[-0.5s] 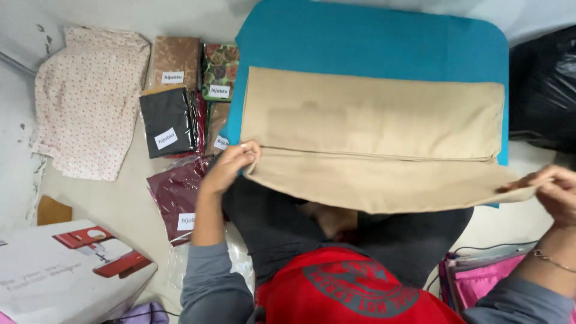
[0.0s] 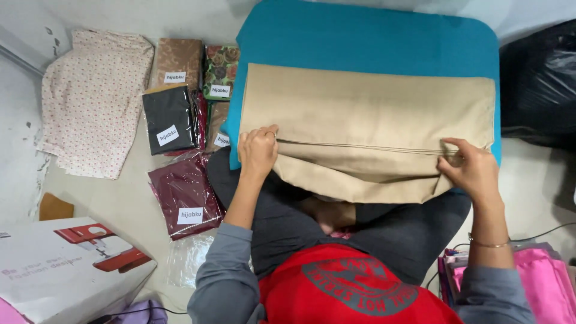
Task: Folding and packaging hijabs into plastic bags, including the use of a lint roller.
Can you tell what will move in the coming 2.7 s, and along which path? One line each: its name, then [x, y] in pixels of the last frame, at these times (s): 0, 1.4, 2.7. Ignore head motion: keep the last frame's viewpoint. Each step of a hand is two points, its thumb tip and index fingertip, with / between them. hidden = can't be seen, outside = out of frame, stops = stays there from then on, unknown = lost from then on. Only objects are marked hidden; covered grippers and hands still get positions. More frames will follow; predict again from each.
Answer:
beige hijab: [367, 133] [373, 116] [367, 113]
left hand: [274, 140]/[276, 130] [234, 81]/[234, 80] [251, 65]/[245, 62]
right hand: [441, 157]/[448, 141] [544, 96]/[547, 94] [486, 74]/[493, 71]

